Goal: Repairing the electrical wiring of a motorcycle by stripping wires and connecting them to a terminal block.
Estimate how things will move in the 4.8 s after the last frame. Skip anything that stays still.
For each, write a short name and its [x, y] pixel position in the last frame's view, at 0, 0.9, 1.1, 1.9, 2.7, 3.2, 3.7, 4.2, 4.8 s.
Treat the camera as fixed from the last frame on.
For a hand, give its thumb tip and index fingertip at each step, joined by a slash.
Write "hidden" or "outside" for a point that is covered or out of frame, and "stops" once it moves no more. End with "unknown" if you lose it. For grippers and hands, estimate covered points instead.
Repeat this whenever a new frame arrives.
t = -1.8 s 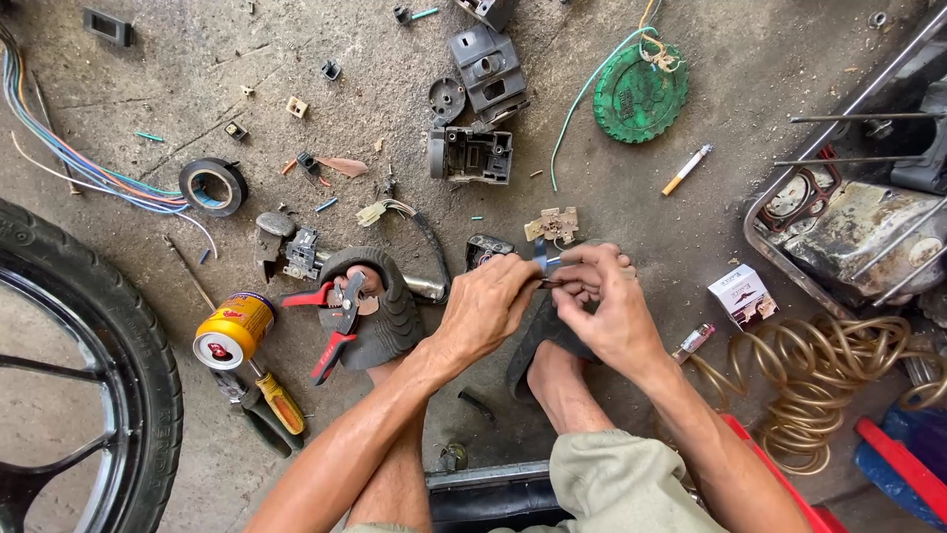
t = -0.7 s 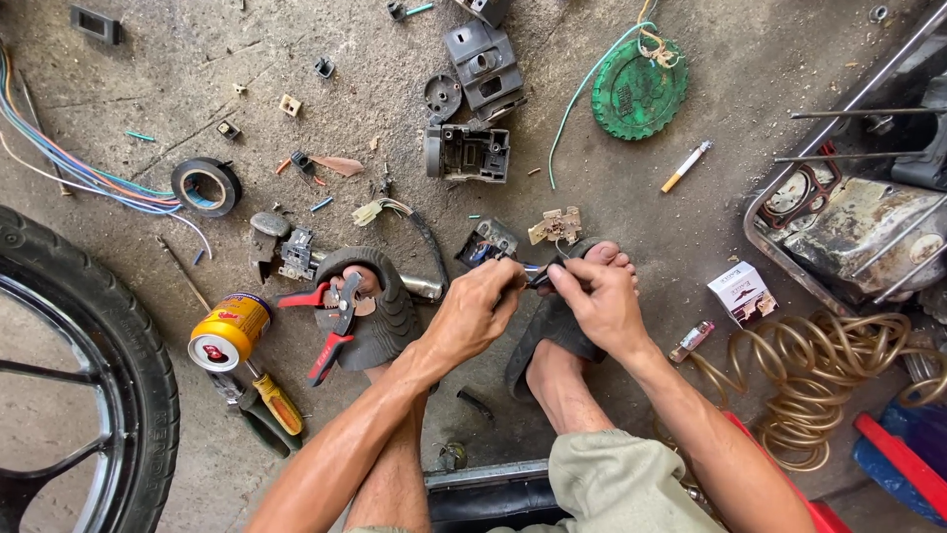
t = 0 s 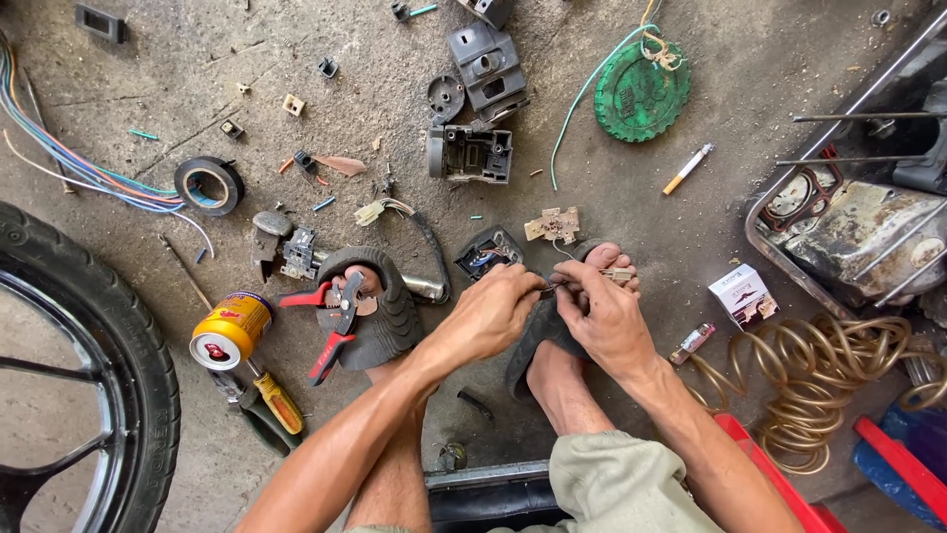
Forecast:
black switch housing with coloured wires: [491, 253] [489, 247] [488, 247] [486, 253] [487, 250] [489, 252] [489, 245] [491, 260] [506, 266]
left hand: [538, 294]/[540, 299] [521, 285]/[524, 286] [526, 289]/[533, 282] [518, 301]/[530, 278] [530, 277]/[535, 275] [528, 287]/[525, 292] [531, 282]/[542, 277] [523, 297]/[536, 284] [525, 270]/[528, 267]
right hand: [562, 289]/[556, 268] [549, 266]/[541, 263] [548, 267]/[542, 259] [553, 283]/[544, 281] [553, 278]/[546, 270] [550, 262]/[543, 262] [562, 271]/[557, 243] [550, 277]/[544, 268] [553, 269]/[545, 268]

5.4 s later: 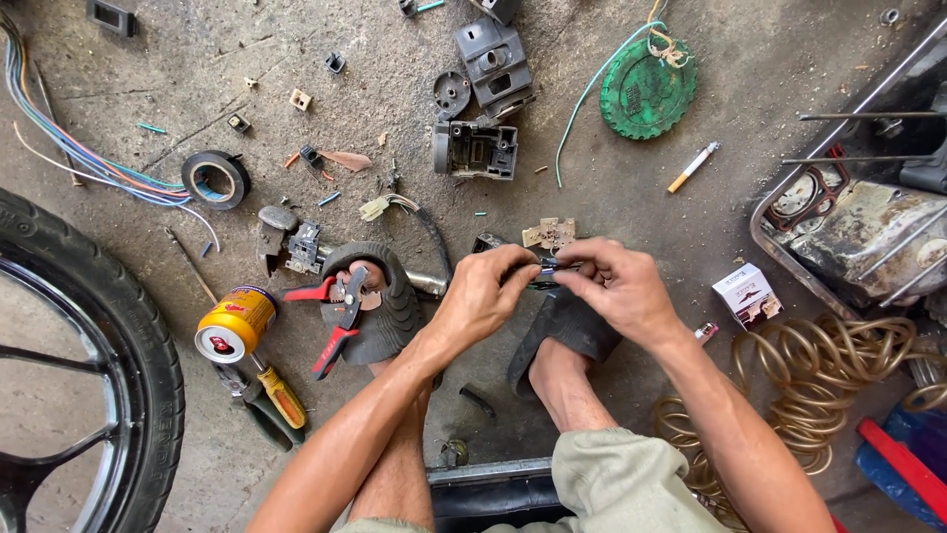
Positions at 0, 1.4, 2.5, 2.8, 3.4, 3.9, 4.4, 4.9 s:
black switch housing with coloured wires: [496, 247] [495, 246] [552, 255] [555, 251] [513, 274] [528, 260] [522, 261] [561, 235]
beige terminal block: [550, 234] [550, 234] [550, 234] [550, 234] [550, 234] [483, 235] [444, 236] [468, 272]
left hand: [536, 266]/[540, 262] [547, 277]/[543, 272] [546, 263]/[541, 259] [547, 261]/[545, 263] [526, 244]/[511, 160] [496, 236]/[487, 213] [450, 247]/[443, 216] [473, 292]/[467, 253]
right hand: [560, 272]/[558, 249] [555, 276]/[553, 270] [629, 251]/[642, 214] [622, 233]/[615, 215] [592, 241]/[592, 218] [521, 184]/[531, 124] [497, 291]/[538, 204] [561, 263]/[539, 190]

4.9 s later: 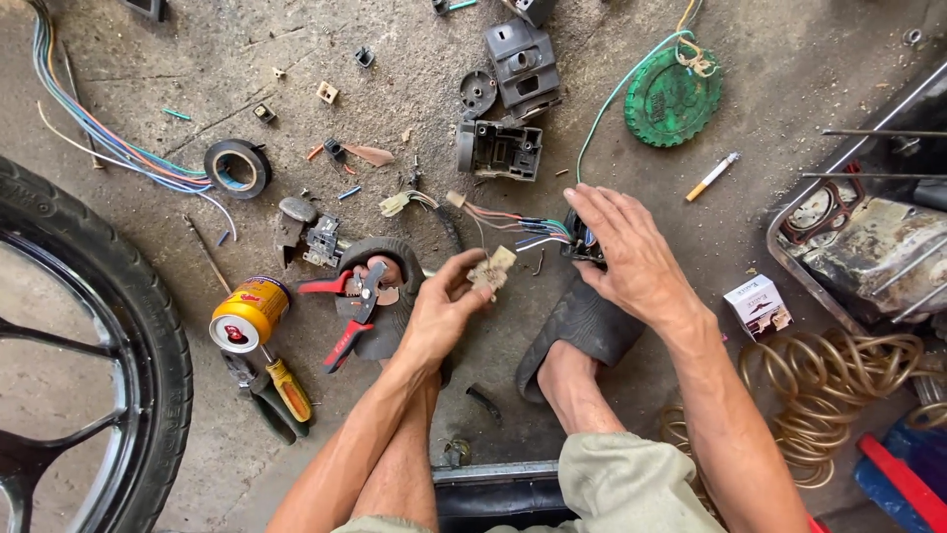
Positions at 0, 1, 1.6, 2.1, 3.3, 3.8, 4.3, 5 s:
beige terminal block: [491, 269] [511, 283] [515, 284] [521, 281] [537, 283] stops
red-handled wire stripper: [355, 305] [355, 305] [362, 307] [354, 307] [486, 317] [482, 314] [481, 317] [478, 339]
left hand: [491, 290]/[485, 251] [501, 305]/[483, 255] [381, 373]/[344, 279] [351, 366]/[348, 268] [467, 365]/[481, 291] [442, 333]/[479, 291] [453, 341]/[475, 292] [439, 362]/[469, 301]
right hand: [580, 265]/[564, 191] [511, 299]/[513, 254] [515, 298]/[519, 259] [522, 291]/[523, 255] [552, 279]/[535, 264] [553, 280]/[530, 269] [554, 285]/[536, 270] [546, 289]/[532, 270]

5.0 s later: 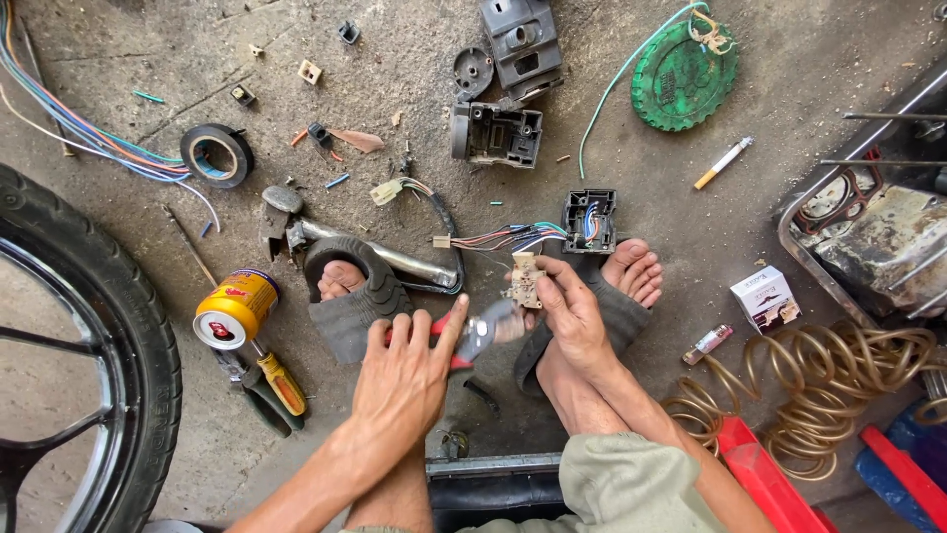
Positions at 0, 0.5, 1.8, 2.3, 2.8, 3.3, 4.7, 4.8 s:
beige terminal block: [525, 280] [481, 315] stops
red-handled wire stripper: [469, 335] [413, 340] [472, 277] [474, 277] [478, 277] [478, 275] [385, 308] [444, 312]
left hand: [428, 359]/[459, 296] [427, 376]/[447, 318] [469, 319]/[516, 307] [491, 305]/[510, 308] [503, 294]/[518, 306] [500, 291]/[514, 307] [395, 388]/[450, 298] [460, 377]/[489, 313]
right hand: [541, 283]/[526, 262] [507, 289]/[517, 271] [480, 259]/[476, 256] [489, 255]/[483, 256] [488, 256]/[483, 256] [494, 261]/[493, 264] [571, 270]/[575, 260] [581, 251]/[617, 211]

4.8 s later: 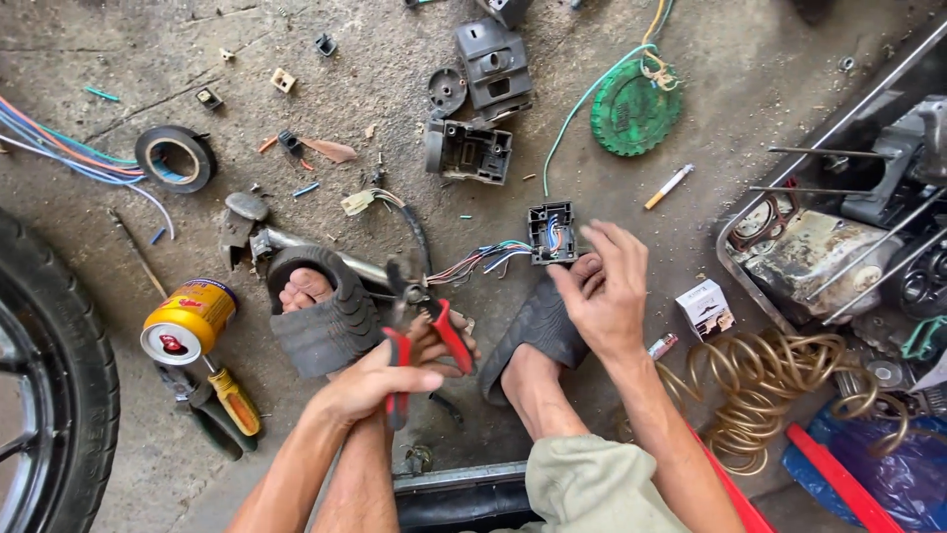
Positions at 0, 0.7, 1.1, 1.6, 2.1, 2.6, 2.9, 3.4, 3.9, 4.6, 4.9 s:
black switch housing with coloured wires: [550, 234] [557, 239] [553, 243] [545, 223] [540, 208] [541, 211] [507, 253] [519, 257] stops
red-handled wire stripper: [420, 323] [408, 259] [404, 258] [403, 257] [407, 250] [418, 278] [463, 292] [491, 272] stops
left hand: [438, 387]/[463, 323] [438, 307]/[447, 249] [432, 306]/[444, 249] [432, 302]/[442, 243] [438, 294]/[443, 236] [426, 312]/[457, 262] [453, 318]/[514, 304] [491, 299]/[534, 303] [498, 300]/[524, 304] stops
right hand: [550, 264]/[584, 228] [554, 265]/[573, 247] [552, 269]/[570, 250] [534, 254]/[534, 245] [473, 227]/[499, 239] [496, 227]/[498, 223] [507, 259]/[505, 254] [498, 266]/[498, 260] stops

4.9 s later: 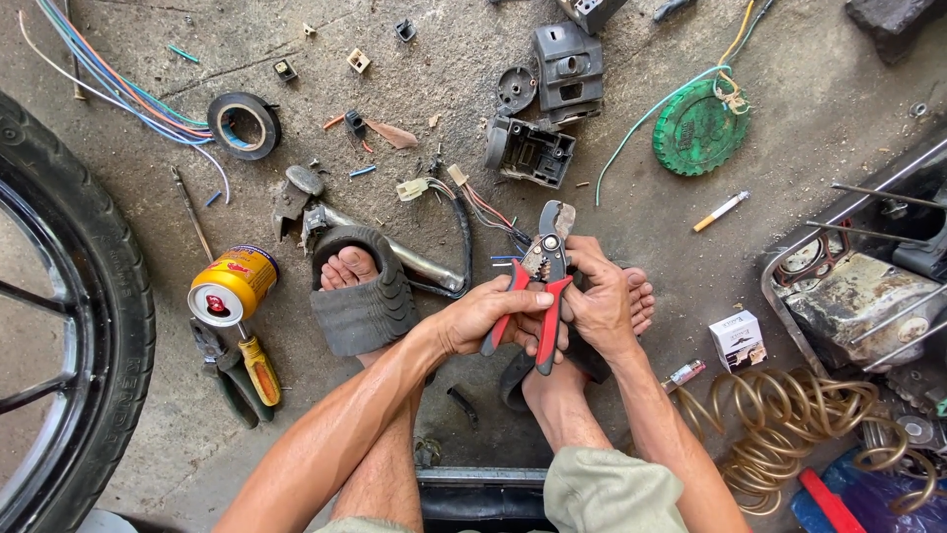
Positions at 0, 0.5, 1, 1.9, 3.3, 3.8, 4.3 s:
red-handled wire stripper: [540, 275] [539, 274] [533, 275] [524, 271] [387, 297] stops
left hand: [552, 302]/[566, 317] [554, 294]/[557, 317] [550, 285]/[552, 322] [552, 293]/[546, 327] [500, 261]/[516, 253] [507, 268]/[519, 264] [512, 270]/[524, 264]

